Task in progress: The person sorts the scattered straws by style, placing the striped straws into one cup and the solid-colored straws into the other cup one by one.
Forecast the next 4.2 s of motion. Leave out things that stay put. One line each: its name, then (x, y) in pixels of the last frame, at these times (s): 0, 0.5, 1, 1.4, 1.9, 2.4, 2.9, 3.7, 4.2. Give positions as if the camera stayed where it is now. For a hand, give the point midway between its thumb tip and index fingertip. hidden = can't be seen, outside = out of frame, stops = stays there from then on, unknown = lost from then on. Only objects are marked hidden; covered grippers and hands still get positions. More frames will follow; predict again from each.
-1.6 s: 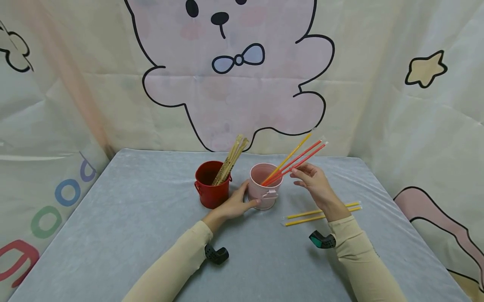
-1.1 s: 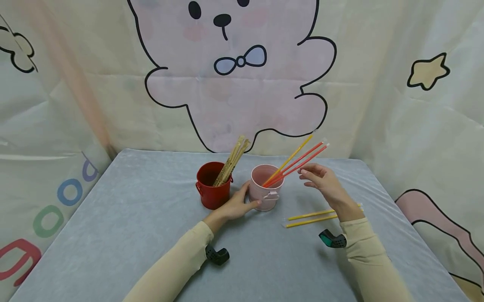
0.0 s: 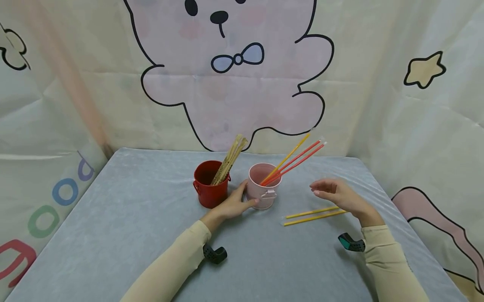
wrapped yellow straw: (321, 211) (321, 211) (321, 211) (321, 210) (322, 208) (325, 199) (329, 194) (338, 173) (345, 167)
right hand: (317, 191) (318, 199) (317, 212) (316, 213) (318, 210) (322, 201) (327, 196) (341, 172) (353, 164)

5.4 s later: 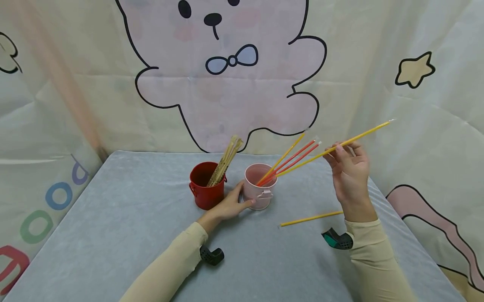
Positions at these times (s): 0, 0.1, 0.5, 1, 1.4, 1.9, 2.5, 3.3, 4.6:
wrapped yellow straw: (334, 148) (327, 152) (312, 157) (297, 164) (292, 168) (289, 169) stops
right hand: (343, 143) (337, 146) (322, 151) (303, 160) (294, 166) (290, 169) (288, 171) (292, 183) (313, 220)

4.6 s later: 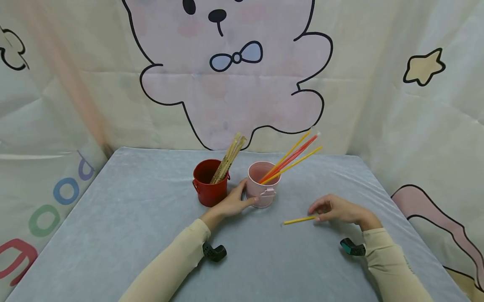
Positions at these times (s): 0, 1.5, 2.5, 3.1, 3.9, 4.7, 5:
wrapped yellow straw: (320, 216) (319, 207) (321, 184) (338, 164) (338, 148) (299, 159) (296, 164)
right hand: (317, 219) (314, 208) (325, 185) (341, 164) (344, 143) (300, 162) (295, 166)

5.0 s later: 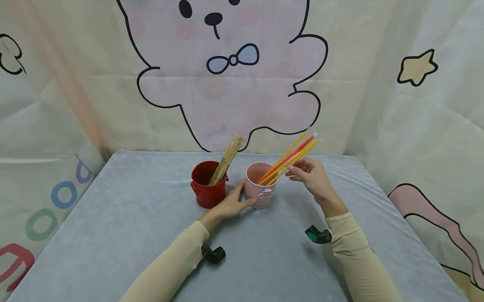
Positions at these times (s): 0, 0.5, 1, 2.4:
left hand: (256, 189) (256, 188) (252, 185) (206, 154)
right hand: (292, 167) (290, 171) (292, 182) (311, 161)

